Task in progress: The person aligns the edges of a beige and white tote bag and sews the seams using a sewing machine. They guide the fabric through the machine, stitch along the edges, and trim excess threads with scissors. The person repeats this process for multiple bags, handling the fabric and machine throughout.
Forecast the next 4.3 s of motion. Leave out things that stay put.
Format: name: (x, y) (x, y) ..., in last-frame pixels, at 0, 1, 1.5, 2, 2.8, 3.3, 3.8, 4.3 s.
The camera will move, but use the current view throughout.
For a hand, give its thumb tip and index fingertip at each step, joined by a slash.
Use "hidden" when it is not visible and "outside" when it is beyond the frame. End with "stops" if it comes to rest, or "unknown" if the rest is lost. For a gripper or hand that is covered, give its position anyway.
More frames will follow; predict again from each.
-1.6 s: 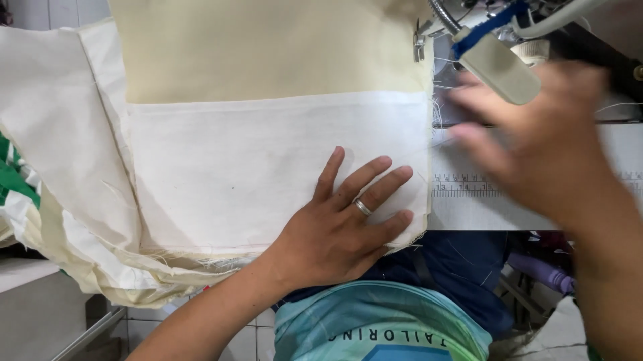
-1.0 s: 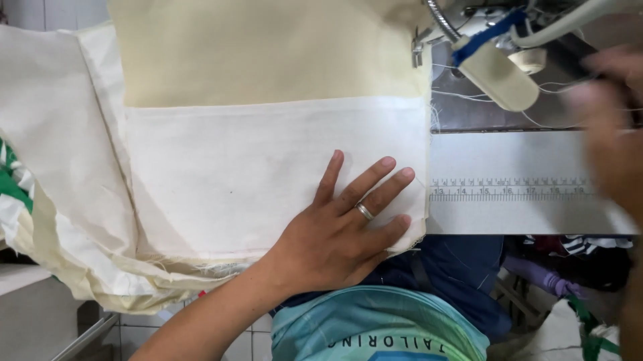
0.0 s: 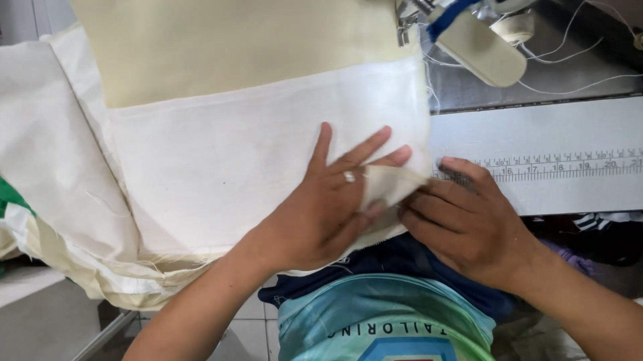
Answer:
beige and white tote bag with green handles: (261, 100) (261, 98) (258, 96) (252, 77) (256, 88) (249, 87) (231, 74) (220, 74)
left hand: (377, 207)/(373, 207) (353, 183)/(388, 174) (395, 211)/(387, 202) (381, 136)/(373, 144) (382, 164)/(394, 149) (375, 157)/(397, 141) (372, 95)/(383, 95) (378, 56)/(397, 56)
right hand: (409, 219)/(403, 218) (481, 144)/(488, 110) (413, 197)/(413, 209) (413, 150)/(399, 159) (401, 207)/(386, 207) (396, 189)/(383, 191) (396, 138)/(386, 148) (398, 123)/(386, 134)

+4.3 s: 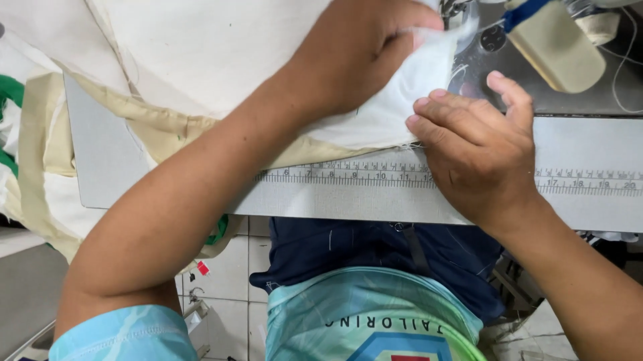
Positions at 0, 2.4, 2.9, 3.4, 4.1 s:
beige and white tote bag with green handles: (241, 40) (226, 25) (215, 26) (224, 34) (256, 126)
left hand: (415, 41)/(435, 44) (399, 52)/(415, 37) (376, 1)/(395, 17) (402, 102)/(398, 95) (421, 68)/(386, 76)

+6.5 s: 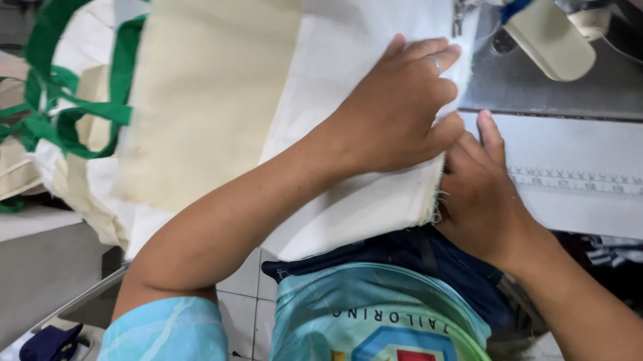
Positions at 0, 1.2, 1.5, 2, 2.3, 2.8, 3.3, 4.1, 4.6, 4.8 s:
beige and white tote bag with green handles: (276, 105) (248, 107) (278, 111) (290, 107) (300, 96) (288, 101) (284, 110) (287, 100) (306, 92) (302, 105)
left hand: (450, 120)/(412, 126) (56, 24)/(49, 22) (296, 188)/(194, 98) (399, 156)/(366, 174) (393, 151)/(359, 171) (402, 141)/(367, 167) (435, 180)/(409, 190) (436, 135)/(414, 148) (483, 307)/(496, 236) outside/(441, 339)
right hand: (429, 192)/(423, 187) (379, 247)/(385, 258) (377, 273)/(369, 259) (395, 247)/(398, 237) (448, 181)/(489, 115) (422, 230)/(402, 167) (419, 228)/(418, 231) (427, 189)/(436, 200) (464, 162)/(418, 154) (361, 203)/(347, 179)

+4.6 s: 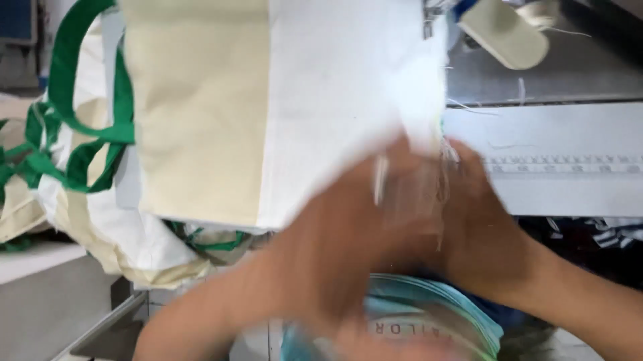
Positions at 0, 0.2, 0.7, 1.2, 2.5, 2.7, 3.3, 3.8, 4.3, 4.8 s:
beige and white tote bag with green handles: (273, 100) (267, 113) (276, 104) (271, 111) (262, 101) (261, 96) (262, 83) (264, 69) (267, 74) (268, 76)
left hand: (455, 288)/(463, 218) (434, 360)/(435, 329) (383, 357)/(406, 314) (383, 228)/(409, 196) (399, 165)/(399, 169) (398, 153)/(398, 153) (399, 136)/(406, 131) (400, 118)/(411, 95) (395, 127)/(407, 119) (399, 122)/(418, 113)
right hand: (439, 152)/(395, 149) (337, 202)/(321, 179) (414, 242)/(409, 239) (403, 228)/(389, 222) (398, 221)/(390, 221) (400, 213)/(388, 211) (409, 185)/(391, 182) (410, 153)/(400, 156) (408, 166)/(400, 174) (413, 159)/(400, 169)

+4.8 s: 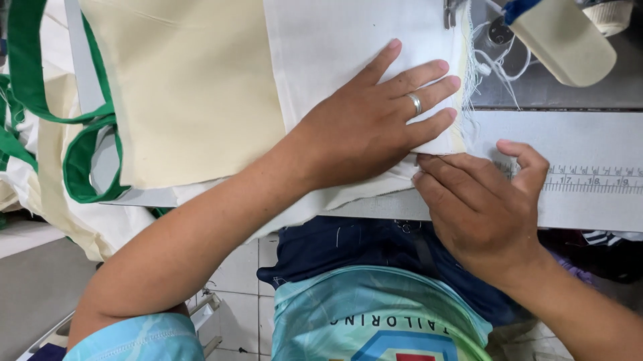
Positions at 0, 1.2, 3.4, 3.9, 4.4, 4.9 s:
beige and white tote bag with green handles: (276, 65) (280, 40) (273, 14) (265, 20) (230, 6) outside
left hand: (420, 125)/(442, 117) (436, 82)/(423, 90) (403, 52)/(433, 32) (401, 51)/(434, 35) outside/(347, 17) (360, 57)/(368, 40)
right hand: (435, 169)/(418, 179) (444, 120)/(435, 135) unknown

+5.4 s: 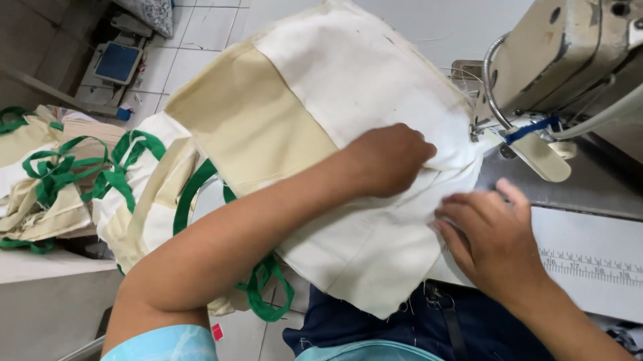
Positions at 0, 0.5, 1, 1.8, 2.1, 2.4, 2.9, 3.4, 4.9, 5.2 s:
beige and white tote bag with green handles: (321, 140) (334, 146) (337, 155) (334, 147) (335, 163) (332, 178) (334, 182) (342, 182) (346, 196) (350, 198)
left hand: (412, 161)/(415, 165) (447, 143)/(427, 144) (413, 149)/(448, 129) (454, 159)/(439, 156) (439, 182)/(444, 189) (446, 197)/(455, 191) (452, 201)/(459, 192) (431, 241)/(438, 241) (435, 311)/(441, 308) (431, 318)/(438, 308)
right hand: (437, 226)/(440, 214) (435, 242)/(456, 218) (439, 252)/(469, 215) (412, 236)/(443, 172) (409, 252)/(440, 197) (415, 257)/(440, 214) (421, 255)/(443, 223) (448, 318)/(457, 302) (422, 326)/(420, 328) (417, 325)/(417, 320)

